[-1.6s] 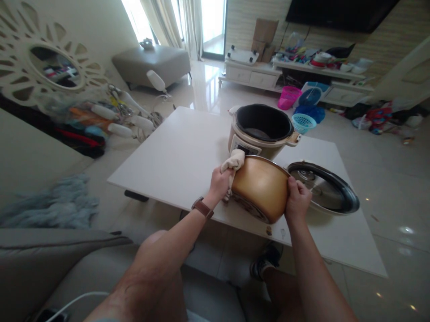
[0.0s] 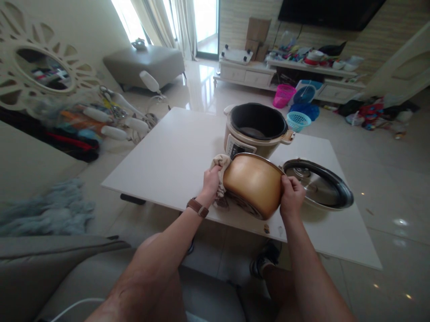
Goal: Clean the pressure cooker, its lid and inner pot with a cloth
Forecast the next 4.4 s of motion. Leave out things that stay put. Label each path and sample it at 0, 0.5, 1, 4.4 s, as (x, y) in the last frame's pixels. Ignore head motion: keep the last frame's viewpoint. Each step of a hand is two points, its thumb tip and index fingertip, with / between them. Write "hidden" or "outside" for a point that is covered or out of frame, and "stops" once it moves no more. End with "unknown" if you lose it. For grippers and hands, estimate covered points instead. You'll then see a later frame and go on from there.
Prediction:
beige patterned cloth: (220, 168) (232, 161) (219, 169) (259, 199)
left hand: (222, 166)/(225, 169) (230, 169)/(230, 171) (219, 164)/(221, 165) (271, 233)/(282, 213)

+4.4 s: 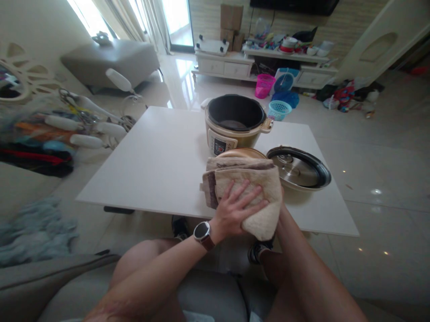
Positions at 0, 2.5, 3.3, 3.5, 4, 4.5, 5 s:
gold inner pot: hidden (237, 180) (230, 176) (234, 176) (237, 178) (240, 181) (225, 178)
beige patterned cloth: (243, 191) (196, 163) (170, 154) (185, 159) (255, 178) (317, 179) (253, 164)
left hand: (257, 221)/(266, 201) (195, 158)/(201, 157) (146, 148)/(164, 140) unknown

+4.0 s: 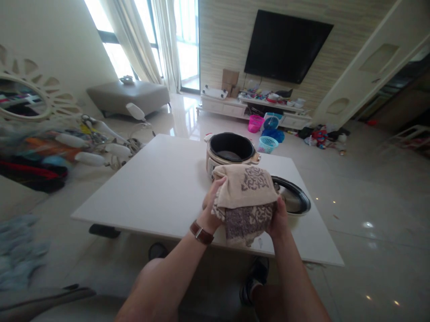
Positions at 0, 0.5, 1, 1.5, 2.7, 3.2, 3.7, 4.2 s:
gold inner pot: (231, 201) (234, 203) (221, 200) (223, 202) (224, 201) (220, 201) (217, 202) (222, 199)
beige patterned cloth: (245, 201) (295, 204) (244, 190) (246, 185) (252, 186) (244, 185) (239, 187) (250, 187)
left hand: (228, 177)/(238, 179) (226, 181)/(228, 174) (217, 180)/(209, 190) (219, 179)/(205, 193) (210, 182)/(198, 194) stops
right hand: (275, 194)/(259, 194) (307, 203)/(308, 197) (240, 212)/(244, 189) (246, 194)/(245, 192) (250, 191)/(248, 188) (243, 195)/(242, 185) (237, 200)/(240, 185) (248, 195)/(246, 189)

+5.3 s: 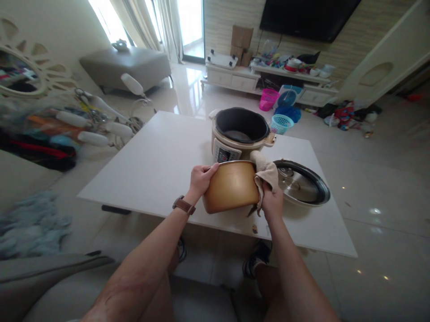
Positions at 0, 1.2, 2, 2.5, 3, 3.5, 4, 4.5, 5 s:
gold inner pot: (231, 187) (228, 186) (228, 188) (229, 187) (227, 187) (234, 186) (232, 187) (222, 189) (232, 188)
beige patterned cloth: (265, 175) (263, 174) (262, 174) (259, 172) (256, 173) (269, 177) (263, 173) (245, 175) (265, 175)
left hand: (219, 163)/(205, 178) (217, 164)/(203, 175) (220, 168)/(204, 179) (220, 168)/(205, 180) (219, 168)/(203, 181) (213, 169)/(202, 181) (221, 167)/(209, 178) (216, 168)/(203, 179) (210, 172)/(199, 184)
right hand: (261, 179)/(259, 177) (261, 177)/(259, 177) (258, 182)/(259, 176) (256, 183)/(258, 173) (253, 185)/(258, 171) (268, 177)/(265, 176) (260, 179)/(260, 173) (245, 193)/(246, 174) (264, 177)/(262, 175)

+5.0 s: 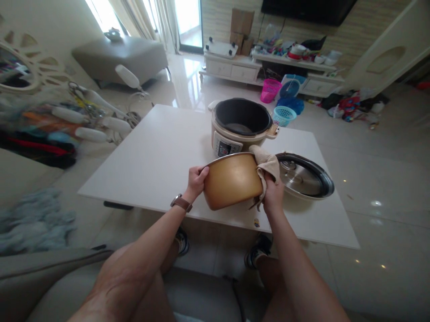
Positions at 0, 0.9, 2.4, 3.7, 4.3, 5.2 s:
gold inner pot: (232, 182) (217, 190) (236, 181) (234, 183) (230, 182) (227, 181)
beige patterned cloth: (267, 168) (242, 171) (268, 168) (268, 171) (264, 169) (257, 168)
left hand: (210, 165)/(199, 178) (218, 161)/(204, 174) (224, 161)/(212, 174) (208, 165)/(199, 179) (215, 163)/(203, 174) (212, 164)/(204, 176)
right hand: (266, 170)/(263, 168) (243, 191)/(240, 172) (266, 171)/(264, 169) (266, 171)/(263, 170) (262, 171)/(260, 170) (254, 178)/(258, 168)

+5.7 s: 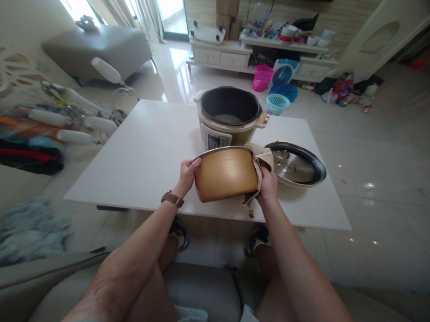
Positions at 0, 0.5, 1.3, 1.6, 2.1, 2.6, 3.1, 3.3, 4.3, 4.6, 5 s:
gold inner pot: (226, 174) (226, 175) (211, 182) (217, 177) (224, 174) (226, 173) (223, 174) (217, 176) (223, 174) stops
beige patterned cloth: (263, 163) (261, 162) (235, 161) (242, 160) (259, 159) (261, 160) (254, 156) (242, 155) (257, 156) stops
left hand: (202, 158)/(196, 170) (210, 156)/(198, 168) (208, 157)/(199, 169) (206, 157)/(197, 170) (201, 159)/(193, 172) (205, 154)/(196, 167) (205, 152)/(196, 168) (205, 152)/(198, 168) (193, 151)/(190, 169) (194, 150)/(191, 168) (203, 149)/(195, 165)
right hand: (261, 162)/(258, 161) (259, 162)/(257, 161) (237, 181)/(234, 162) (241, 175)/(244, 158) (256, 162)/(255, 161) (259, 161)/(256, 161) (250, 162)/(253, 157) (239, 173)/(242, 156) (255, 161)/(255, 160) (259, 160)/(258, 160) (258, 160)/(256, 159)

